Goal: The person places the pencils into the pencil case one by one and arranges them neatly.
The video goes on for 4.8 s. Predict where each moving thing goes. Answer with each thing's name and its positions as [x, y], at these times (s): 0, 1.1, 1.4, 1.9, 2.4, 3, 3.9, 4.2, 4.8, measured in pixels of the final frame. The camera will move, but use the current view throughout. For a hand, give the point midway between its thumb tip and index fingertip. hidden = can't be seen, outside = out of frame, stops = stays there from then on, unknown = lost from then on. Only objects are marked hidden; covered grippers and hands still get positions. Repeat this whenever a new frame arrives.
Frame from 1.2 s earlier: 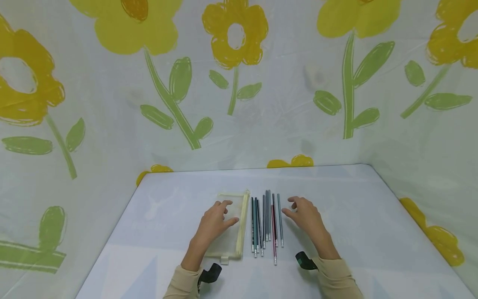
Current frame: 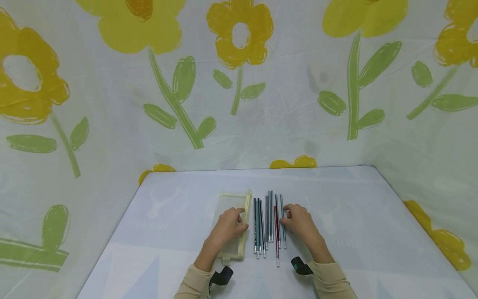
light teal pencil: [283, 221] [284, 220] [285, 220] [285, 219] [279, 217] [260, 216] [249, 216] [245, 214] hidden
left hand: [245, 218] [238, 214] [236, 211] [236, 209] stops
right hand: [281, 215] [283, 215] [283, 215] [283, 212] [276, 209] [257, 208] [246, 208] [244, 208] [242, 207]

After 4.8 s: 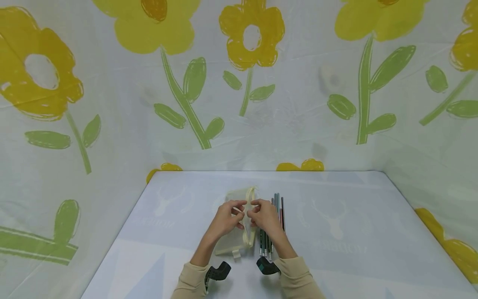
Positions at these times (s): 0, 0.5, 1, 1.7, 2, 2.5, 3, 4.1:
right hand: [249, 209] [258, 213] [276, 214] [284, 221] [285, 221] [287, 222] stops

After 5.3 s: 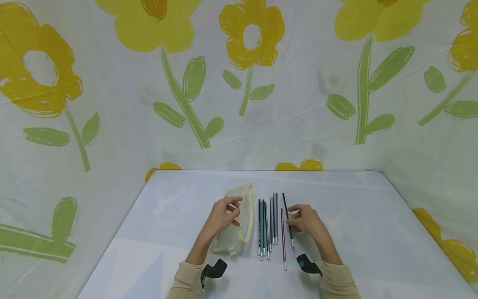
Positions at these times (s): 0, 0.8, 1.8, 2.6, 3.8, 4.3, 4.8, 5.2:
black pencil: [288, 221] [281, 219] [261, 217] [253, 216] hidden hidden hidden hidden
right hand: [288, 218] [279, 216] [260, 214] [251, 212] [245, 208] [256, 214] [273, 220] [280, 225]

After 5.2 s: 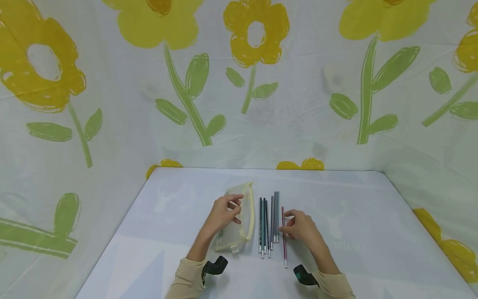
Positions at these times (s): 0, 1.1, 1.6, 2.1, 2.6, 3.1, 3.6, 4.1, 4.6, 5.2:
red pencil: [285, 237] [285, 237] [286, 236] [287, 235] [287, 234] [288, 232] [286, 229] [276, 222] [268, 218] [256, 215]
right hand: [282, 224] [283, 231] [285, 231] [286, 231] [287, 228] [287, 226] [285, 223] [275, 217] [267, 212] [254, 210]

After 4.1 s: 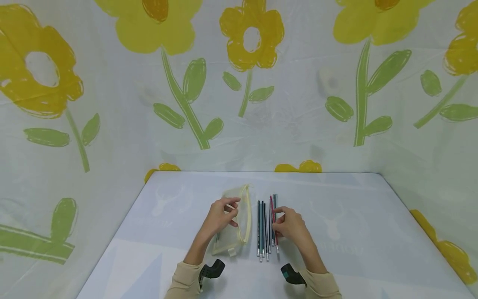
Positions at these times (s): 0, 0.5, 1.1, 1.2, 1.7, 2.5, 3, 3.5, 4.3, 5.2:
red pencil: [274, 224] [266, 220] [254, 218] [252, 217] [248, 215] hidden hidden hidden hidden hidden
right hand: [273, 219] [265, 214] [252, 212] [251, 212] [246, 211] [244, 209] [259, 216] [271, 218] [276, 221] [280, 220]

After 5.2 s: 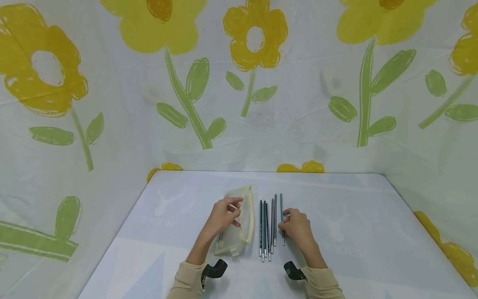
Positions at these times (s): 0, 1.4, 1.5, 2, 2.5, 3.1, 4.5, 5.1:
light teal pencil: [282, 219] [281, 218] [281, 218] [276, 218] [273, 218] [265, 219] [249, 215] [245, 215]
right hand: [282, 220] [282, 220] [281, 219] [276, 218] [272, 217] [263, 220] [249, 216] [245, 213]

